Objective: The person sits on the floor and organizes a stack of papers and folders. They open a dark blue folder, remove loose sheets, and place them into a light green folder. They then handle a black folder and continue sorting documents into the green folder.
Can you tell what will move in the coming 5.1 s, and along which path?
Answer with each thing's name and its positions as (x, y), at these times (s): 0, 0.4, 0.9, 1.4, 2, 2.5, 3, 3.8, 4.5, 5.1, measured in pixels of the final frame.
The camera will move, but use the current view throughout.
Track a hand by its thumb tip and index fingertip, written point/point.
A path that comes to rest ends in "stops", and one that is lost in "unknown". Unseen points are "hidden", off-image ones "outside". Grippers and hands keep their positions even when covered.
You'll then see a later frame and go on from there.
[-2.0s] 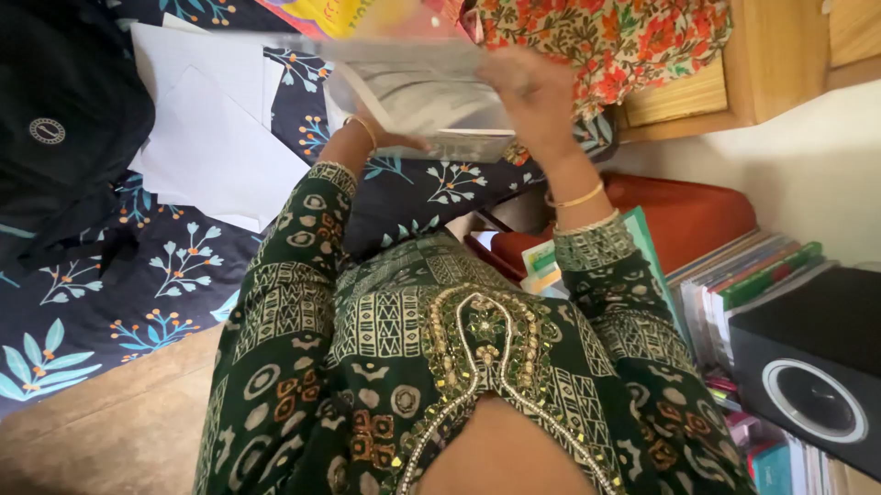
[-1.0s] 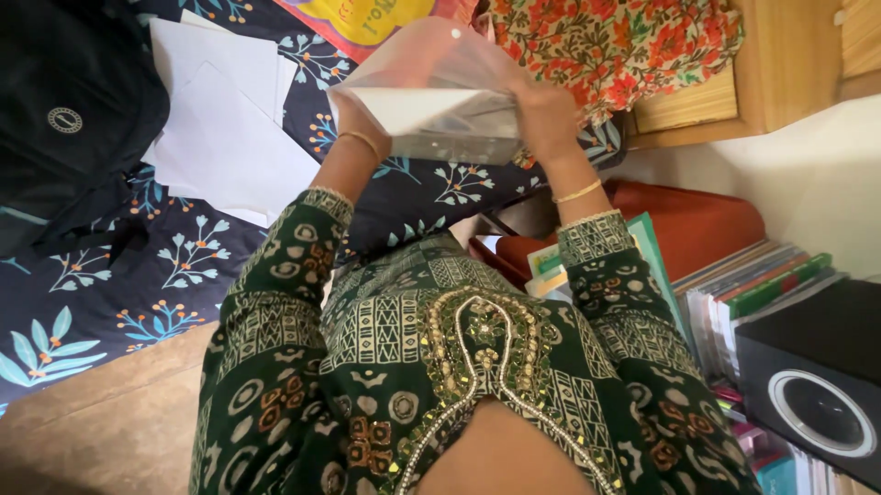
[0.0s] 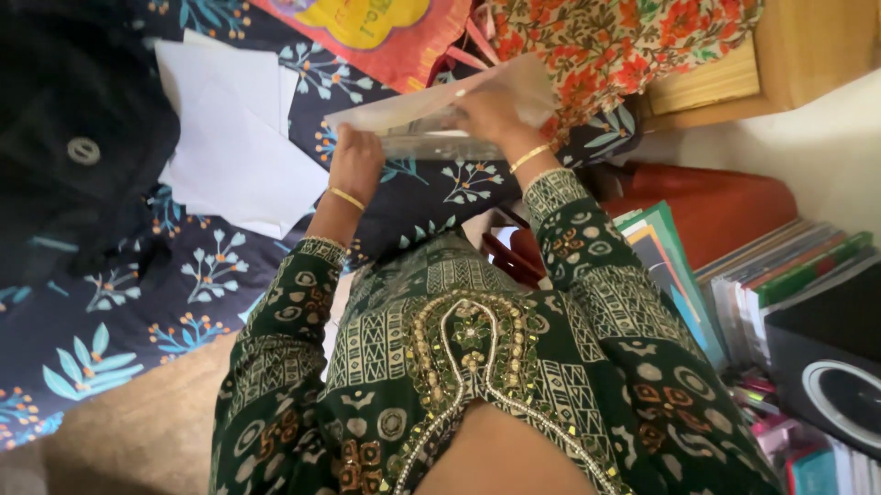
clear plastic folder with certificates: (438, 121) (526, 65) (600, 83) (599, 128) stops
clear plastic folder with white flower print: (658, 268) (658, 268) (658, 268) (658, 268) (629, 293) (658, 276) (655, 257) (659, 256) (652, 289) (671, 287)
black and blue school folder: (663, 278) (663, 278) (663, 278) (663, 278) (614, 282) (621, 239) (627, 239) (632, 237) (626, 261) (639, 260)
large white sheet: hidden (717, 398) (717, 398) (717, 398) (717, 398) (762, 327) (779, 309) (774, 303) (773, 321) (802, 330)
left hand: (373, 150)/(367, 143) (421, 34)/(419, 31) (527, 128)/(571, 87) (584, 270)/(632, 246) (571, 282)/(628, 257) (589, 254)/(621, 189) (596, 299)/(643, 250) (621, 284)/(650, 266) (662, 233)/(659, 209) (634, 196)/(645, 188)
right hand: (447, 122)/(458, 111) (540, 116)/(553, 94) (576, 123)/(614, 86) (590, 289)/(654, 283) (594, 305)/(594, 302) (621, 352)/(627, 348) (628, 339)/(629, 332) (636, 291)/(639, 279) (629, 286)/(622, 281) (647, 315)/(642, 296)

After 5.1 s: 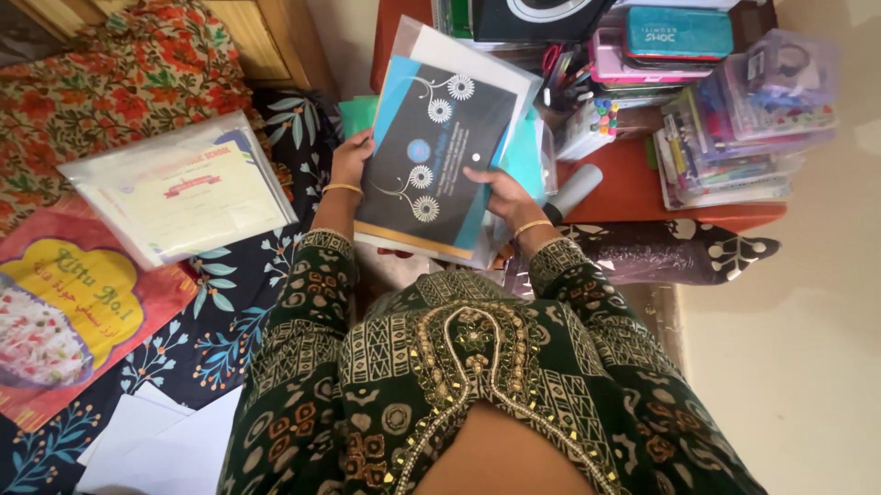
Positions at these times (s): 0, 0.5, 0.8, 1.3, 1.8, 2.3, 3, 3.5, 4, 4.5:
clear plastic folder with white flower print: (440, 144) (389, 131) (390, 142) (366, 135) (369, 149) stops
black and blue school folder: (435, 154) (510, 139) (586, 117) (446, 134) (451, 159) (470, 159) (457, 165) (331, 171) (321, 184) (334, 183)
orange-bordered report card: hidden (489, 238) (521, 214) (442, 238) (445, 241) (403, 188) (435, 248) (455, 175) (509, 166) (512, 162)
large white sheet: (475, 60) (533, 38) (667, 38) hidden hidden hidden hidden hidden (397, 142) (397, 142)
left hand: (372, 141)/(373, 129) (327, 145)/(332, 132) (316, 162)/(317, 148) (374, 168)/(374, 155) (414, 195)/(384, 179) (406, 192)/(384, 184) (391, 165)/(402, 157) (298, 184)/(294, 169) (287, 195)/(285, 184) (301, 189)/(299, 176)
right hand: (467, 172)/(460, 165) (545, 160)/(543, 139) (609, 150)/(619, 120) (488, 150)/(492, 119) (483, 172)/(506, 151) (508, 169)/(519, 163) (513, 165)/(534, 146) (491, 196)/(516, 181) (557, 175)/(564, 165) (558, 170)/(561, 162)

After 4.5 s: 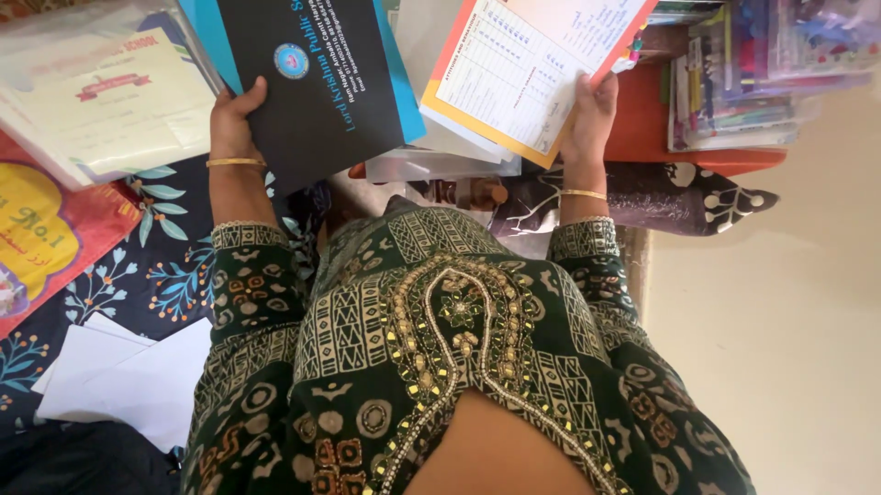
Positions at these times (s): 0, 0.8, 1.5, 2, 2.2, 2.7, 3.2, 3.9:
black and blue school folder: (306, 76) (309, 50) (416, 130) (415, 146) (403, 130) outside outside outside
orange-bordered report card: (534, 62) (524, 45) outside (481, 0) outside (388, 211) (418, 165) (434, 219)
small cream sheet: hidden hidden (444, 100) (450, 124) (460, 147) (304, 55) outside outside
left hand: (261, 80)/(257, 62) (252, 62)/(249, 38) (394, 103)/(391, 45) (399, 115)/(400, 46) (394, 93)/(392, 48) outside outside outside
right hand: (583, 75)/(588, 64) (571, 69)/(574, 57) (564, 22)/(566, 13) (550, 25)/(538, 7) (540, 20)/(528, 3) (474, 161)/(446, 143) (492, 76)/(481, 56) (490, 22)/(472, 4)

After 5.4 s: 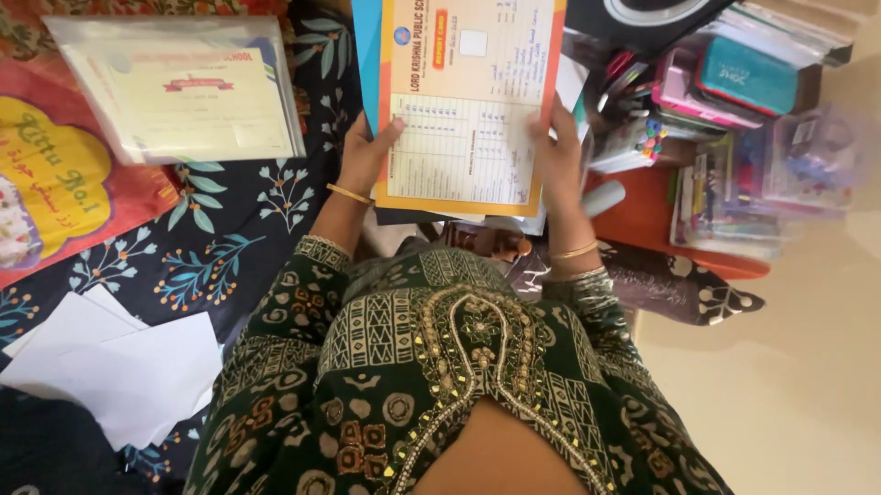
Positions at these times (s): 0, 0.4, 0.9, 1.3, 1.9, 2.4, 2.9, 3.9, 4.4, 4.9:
orange-bordered report card: (465, 99) (459, 115) (359, 106) (360, 112) (370, 113) (360, 106) (349, 94) (368, 88) (348, 72) (354, 97)
large white sheet: (571, 83) (571, 83) (551, 123) (535, 128) (599, 114) (480, 102) (470, 95) (493, 36) (471, 35) (490, 47)
group photographs with white backs: hidden hidden hidden (490, 119) (490, 119) (534, 146) (552, 128) (459, 136) (427, 132) (450, 145)
left hand: (399, 120)/(397, 102) (391, 140)/(408, 107) (337, 134)/(322, 106) (337, 137)/(322, 111) (334, 131)/(327, 114) (399, 144)/(391, 121) (384, 136)/(377, 113) (407, 145)/(398, 112) (381, 139)/(381, 117) (394, 165)/(385, 141)
right hand: (525, 123)/(545, 89) (517, 135)/(525, 105) (502, 169)/(528, 159) (532, 169)/(568, 164) (608, 143)/(623, 119) (526, 140)/(551, 140) (544, 146)/(553, 140) (509, 135)/(518, 114) (620, 102)/(610, 103) (491, 137)/(537, 111)

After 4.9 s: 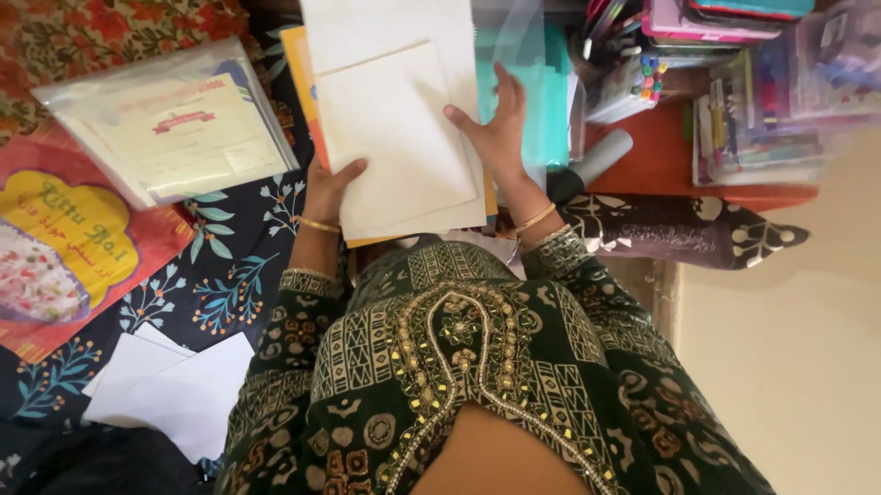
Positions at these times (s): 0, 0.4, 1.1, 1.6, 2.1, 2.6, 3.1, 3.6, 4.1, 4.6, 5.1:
clear plastic folder with white flower print: (512, 55) (512, 55) (423, 41) (406, 35) (373, 48) (365, 34) (387, 34) (392, 37) (402, 50) (466, 63) (481, 66)
orange-bordered report card: (304, 103) (243, 108) (531, 83) (620, 27) (526, 35) (445, 93) (462, 120) (457, 53) (595, 39) (538, 27) (551, 35)
large white sheet: (388, 28) (331, 62) (707, 24) (751, 15) outside (515, 18) (524, 42) (529, 46) (515, 37) (460, 54) (474, 78)
group photographs with white backs: (399, 135) (348, 168) (603, 97) (629, 99) (565, 95) (496, 114) (509, 133) (507, 108) (492, 86) (451, 102) (471, 104)
left hand: (363, 162)/(351, 138) (312, 188)/(298, 161) (457, 60)/(446, 77) (476, 42)/(459, 22) (496, 82)/(493, 67) (430, 115)/(396, 79) (430, 104)/(418, 72) (436, 88)/(431, 83) (433, 100)/(432, 97) (497, 126)/(488, 118) (416, 71)/(407, 61)
right hand: (451, 108)/(495, 65) (384, 176)/(398, 150) (619, 144)/(641, 114) (674, 135)/(700, 107) (615, 110)/(632, 75) (552, 114)/(547, 96) (563, 132)/(560, 111) (555, 109)/(552, 96) (543, 90)/(549, 69) (501, 103)/(499, 95) (535, 84)/(552, 76)

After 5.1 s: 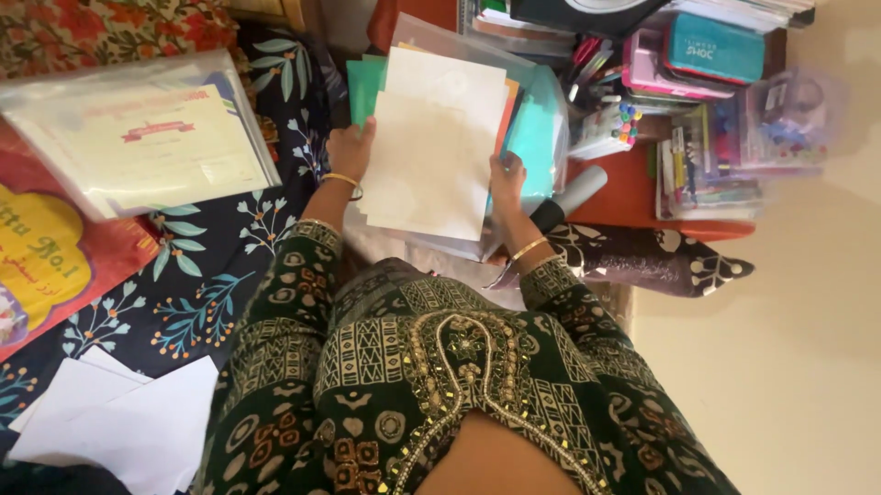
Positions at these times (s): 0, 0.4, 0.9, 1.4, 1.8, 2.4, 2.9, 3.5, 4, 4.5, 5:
clear plastic folder with white flower print: (440, 138) (431, 136) (419, 147) (406, 147) (403, 143) (397, 150) (150, 192) (143, 177) (75, 180) stops
orange-bordered report card: (508, 113) (492, 107) (354, 190) (369, 208) (373, 213) (374, 213) hidden hidden hidden hidden hidden
large white sheet: (435, 140) (427, 142) (416, 147) (406, 145) (402, 141) (397, 147) (157, 193) (149, 182) (80, 185) stops
group photographs with white backs: (429, 168) (417, 170) (415, 180) hidden hidden hidden hidden hidden hidden hidden hidden
left hand: (380, 128)/(372, 116) (390, 126)/(358, 133) (373, 153)/(376, 149) (375, 152)/(374, 140) (379, 153)/(375, 142) (385, 156)/(373, 131) (247, 216)/(248, 213) (179, 217)/(195, 213) (253, 191)/(208, 155) (349, 187)/(338, 156) (385, 121)/(376, 86)
right hand: (492, 154)/(507, 147) (476, 160)/(476, 148) (493, 165)/(520, 134) (448, 143)/(452, 125) (451, 151)/(448, 138) (441, 131)/(445, 118) (266, 133)/(228, 101) (245, 189)/(201, 166) (262, 201)/(224, 166) (405, 209)/(425, 157) (411, 219)/(400, 168)

